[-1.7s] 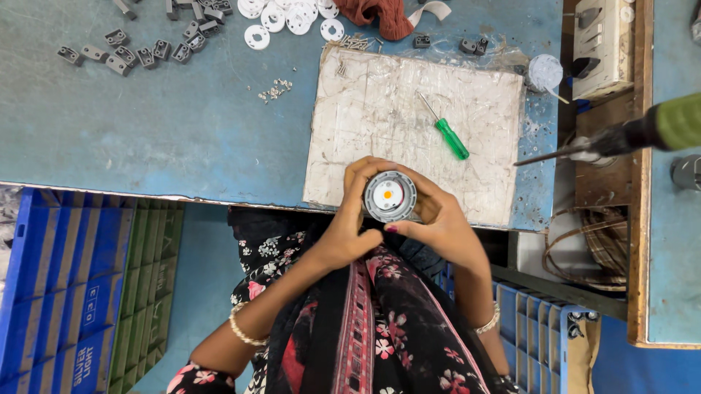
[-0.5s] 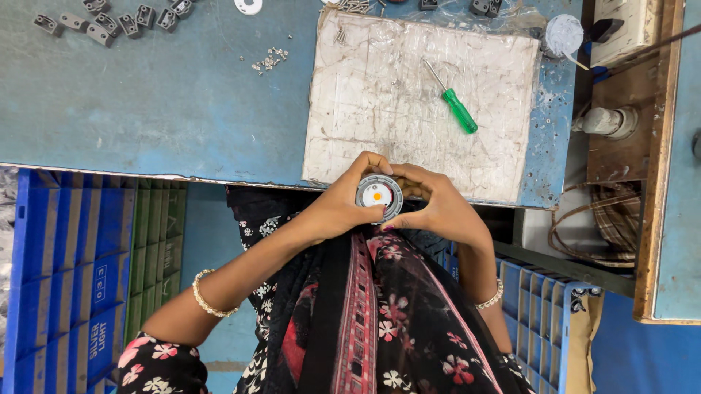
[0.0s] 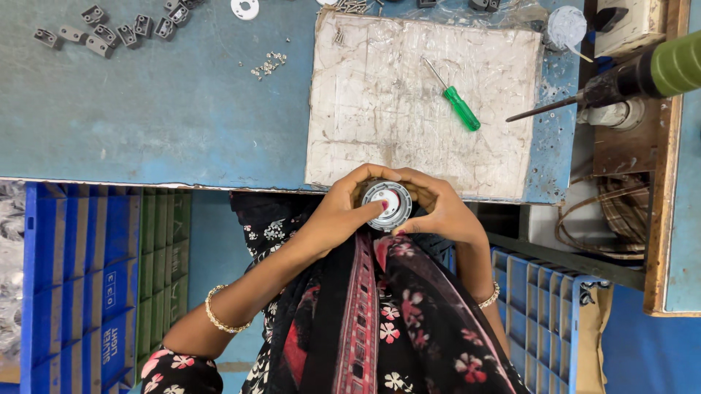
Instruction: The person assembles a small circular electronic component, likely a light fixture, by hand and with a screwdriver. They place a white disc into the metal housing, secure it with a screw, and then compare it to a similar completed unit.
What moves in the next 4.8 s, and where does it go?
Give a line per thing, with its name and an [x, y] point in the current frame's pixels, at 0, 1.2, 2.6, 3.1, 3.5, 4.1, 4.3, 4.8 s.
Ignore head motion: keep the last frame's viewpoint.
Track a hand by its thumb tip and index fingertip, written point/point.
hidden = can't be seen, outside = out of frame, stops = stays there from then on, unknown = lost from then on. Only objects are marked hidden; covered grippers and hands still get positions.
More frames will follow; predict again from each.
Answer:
round grey LED light housing with white disc: [387, 205] [388, 184] [392, 173] [379, 172] [369, 179] [390, 176] [391, 170] [385, 173]
round grey LED light housing with white disc: hidden hidden hidden outside outside outside [670, 252] [441, 182]
left hand: [386, 207]/[397, 179] [369, 189]/[385, 146] [384, 162]/[403, 140] [399, 198]/[389, 141] [389, 207]/[383, 151] [408, 203]/[402, 152] [414, 195]/[398, 139] [397, 186]/[385, 143]
right hand: [400, 234]/[388, 175] [392, 213]/[397, 154] [381, 187]/[404, 154] [389, 198]/[401, 151] outside outside [628, 235]/[687, 244] [412, 192]/[456, 155]

